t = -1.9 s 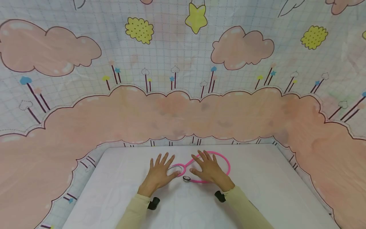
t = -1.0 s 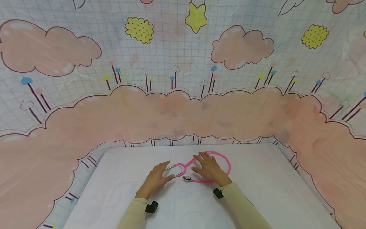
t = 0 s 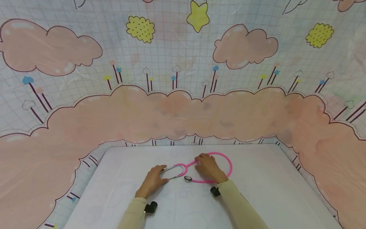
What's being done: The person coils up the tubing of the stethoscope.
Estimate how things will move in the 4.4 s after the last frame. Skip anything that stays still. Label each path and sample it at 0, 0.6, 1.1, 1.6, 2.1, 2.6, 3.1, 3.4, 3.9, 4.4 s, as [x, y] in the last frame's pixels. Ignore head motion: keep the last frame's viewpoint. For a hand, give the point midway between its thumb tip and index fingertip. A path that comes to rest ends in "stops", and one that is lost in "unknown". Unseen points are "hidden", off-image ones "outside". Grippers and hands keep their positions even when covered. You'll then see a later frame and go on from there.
pink stethoscope: [192, 163] [192, 166] [192, 163] [193, 160] [194, 158] [195, 156] [195, 152] [194, 152] [196, 156] [201, 167]
left hand: [164, 173] [163, 177] [162, 177] [164, 176] [168, 169] [169, 166] [168, 164] [167, 163] [171, 167] [177, 175]
right hand: [191, 163] [194, 165] [195, 162] [195, 160] [197, 157] [199, 155] [204, 154] [208, 151] [212, 148] [209, 150]

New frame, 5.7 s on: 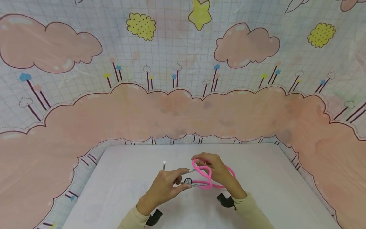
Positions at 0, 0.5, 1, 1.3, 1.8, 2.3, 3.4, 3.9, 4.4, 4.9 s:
pink stethoscope: [201, 172] [199, 171] [193, 165] [194, 165] [184, 156] [176, 151] [171, 152] [174, 154] [181, 161] [189, 166]
left hand: [187, 180] [186, 176] [181, 168] [182, 167] [173, 159] [163, 153] [159, 152] [162, 153] [170, 159] [179, 166]
right hand: [190, 163] [188, 165] [190, 169] [189, 170] [190, 167] [196, 164] [199, 173] [199, 175] [200, 169] [199, 163]

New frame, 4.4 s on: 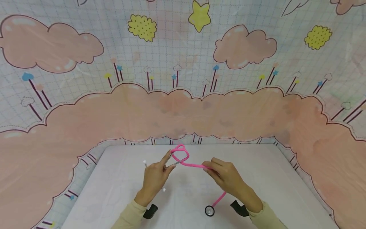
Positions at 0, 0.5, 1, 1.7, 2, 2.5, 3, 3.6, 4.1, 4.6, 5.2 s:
pink stethoscope: [181, 160] [188, 165] [196, 171] [200, 179] [201, 182] [203, 182] [200, 179] [199, 178] [188, 162] [184, 159] [177, 156]
left hand: [170, 159] [178, 165] [185, 172] [190, 179] [191, 181] [193, 181] [191, 179] [189, 177] [180, 164] [176, 161] [169, 158]
right hand: [199, 168] [198, 162] [197, 158] [197, 159] [197, 160] [195, 162] [193, 163] [189, 169] [192, 167] [193, 166] [196, 170]

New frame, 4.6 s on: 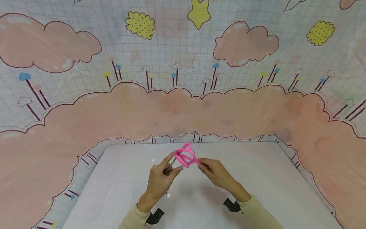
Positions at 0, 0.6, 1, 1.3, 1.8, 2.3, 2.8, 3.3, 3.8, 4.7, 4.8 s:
pink stethoscope: [184, 158] [178, 155] [176, 155] [177, 155] [180, 157] [184, 161] [187, 161] [193, 171] [199, 179] [204, 191] [204, 191]
left hand: [176, 161] [169, 158] [167, 157] [168, 157] [171, 159] [176, 163] [178, 164] [185, 171] [190, 179] [195, 190] [195, 190]
right hand: [193, 165] [196, 169] [199, 171] [200, 173] [198, 175] [197, 175] [196, 176] [196, 174] [197, 173] [197, 177] [197, 177]

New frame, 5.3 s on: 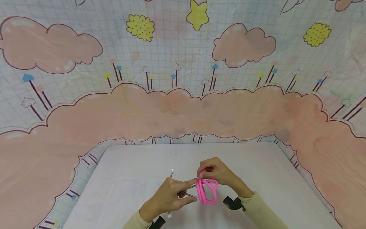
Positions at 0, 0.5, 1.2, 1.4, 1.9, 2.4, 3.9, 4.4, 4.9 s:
pink stethoscope: [204, 191] [202, 184] [194, 173] [192, 170] [184, 159] [183, 157] [180, 153] [183, 154] [185, 154]
left hand: [195, 190] [193, 183] [185, 173] [183, 170] [175, 162] [175, 159] [174, 155] [176, 156] [177, 157]
right hand: [195, 177] [194, 170] [193, 167] [193, 170] [190, 169] [190, 168] [186, 163] [189, 163] [191, 163]

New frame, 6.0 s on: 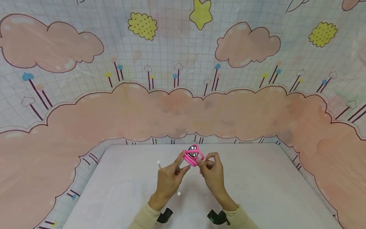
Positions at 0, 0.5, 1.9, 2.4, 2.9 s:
pink stethoscope: [192, 158] [192, 159] [192, 161] [192, 163] [192, 165]
left hand: [183, 160] [184, 161] [182, 166] [182, 168] [181, 170]

